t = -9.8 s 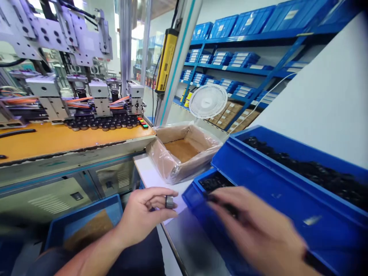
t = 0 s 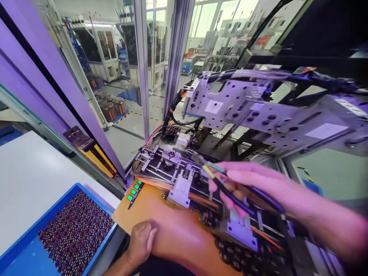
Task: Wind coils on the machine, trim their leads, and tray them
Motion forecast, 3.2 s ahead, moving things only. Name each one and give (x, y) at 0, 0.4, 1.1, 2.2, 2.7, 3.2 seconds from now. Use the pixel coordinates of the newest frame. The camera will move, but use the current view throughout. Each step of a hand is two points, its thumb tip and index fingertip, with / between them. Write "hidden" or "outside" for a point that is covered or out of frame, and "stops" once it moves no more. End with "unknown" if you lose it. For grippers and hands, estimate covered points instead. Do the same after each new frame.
black-handled wire cutters: (229, 186) (197, 151) (192, 153) (261, 176) (255, 175) (358, 198)
left hand: (154, 228)/(154, 237) (156, 225)/(156, 217) (156, 224)/(160, 221) (160, 224)/(158, 219) (158, 223)/(157, 218) (161, 222)/(160, 217)
right hand: (223, 171)/(215, 187) (181, 147)/(186, 155) (177, 150)/(181, 157) (233, 174)/(251, 182) (227, 175)/(243, 179) (312, 190)/(337, 210)

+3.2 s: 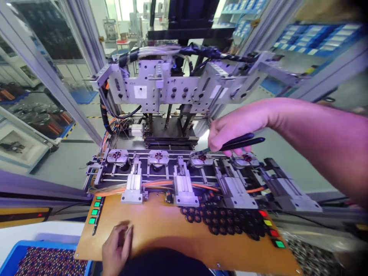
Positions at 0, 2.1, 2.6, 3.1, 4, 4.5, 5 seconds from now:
black-handled wire cutters: (231, 144) (304, 145) (304, 145) (258, 163) (165, 231) stops
right hand: (211, 149)/(225, 158) (272, 148)/(285, 154) (272, 149)/(284, 154) (285, 179)/(260, 168) (179, 233)/(169, 223) (157, 166)/(157, 162) (155, 167)/(155, 163)

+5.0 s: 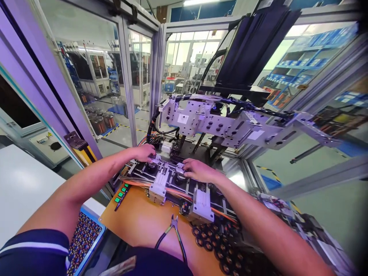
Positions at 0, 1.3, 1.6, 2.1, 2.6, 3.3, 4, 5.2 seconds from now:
copper-wound stator: (152, 156) (142, 212) stops
copper-wound stator: (183, 166) (148, 216) stops
copper-wound stator: (224, 182) (224, 182) (221, 180) (227, 182) (135, 209) (135, 215) (136, 219) (136, 219)
copper-wound stator: (276, 204) hidden (271, 197) (274, 199) (203, 252) (167, 234) (142, 221) (142, 221)
unwound stator with black caps: hidden hidden hidden hidden hidden (199, 256) (187, 253) (153, 155)
left hand: (156, 159)/(158, 154) (198, 187)/(198, 179) (222, 188)/(224, 180) (227, 191)/(231, 182) (137, 214)/(139, 216) (154, 227)/(156, 214) (175, 259)/(181, 240) (132, 212)/(128, 199)
right hand: (181, 173)/(181, 171) (269, 203)/(263, 196) (273, 206)/(275, 201) (271, 204)/(274, 201) (208, 259)/(202, 258) (200, 263)/(196, 255) (192, 260)/(188, 260) (156, 157)/(154, 158)

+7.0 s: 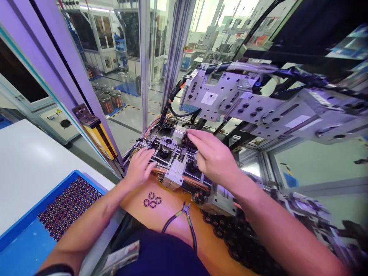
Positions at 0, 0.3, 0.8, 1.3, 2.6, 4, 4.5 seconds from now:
unwound stator with black caps: hidden hidden (243, 252) (224, 238) (208, 154) hidden (219, 158)
left hand: (154, 164)/(155, 153) (173, 155)/(174, 143) (176, 154)/(173, 134) (196, 240)/(201, 224) (146, 198)/(144, 187) (202, 170)/(210, 158) (198, 228)/(205, 214)
right hand: (197, 147)/(182, 135) (259, 240)/(261, 222) (239, 255)/(235, 247) (225, 243)/(218, 239) (210, 156)/(204, 158) outside/(264, 267) (241, 256)/(232, 252)

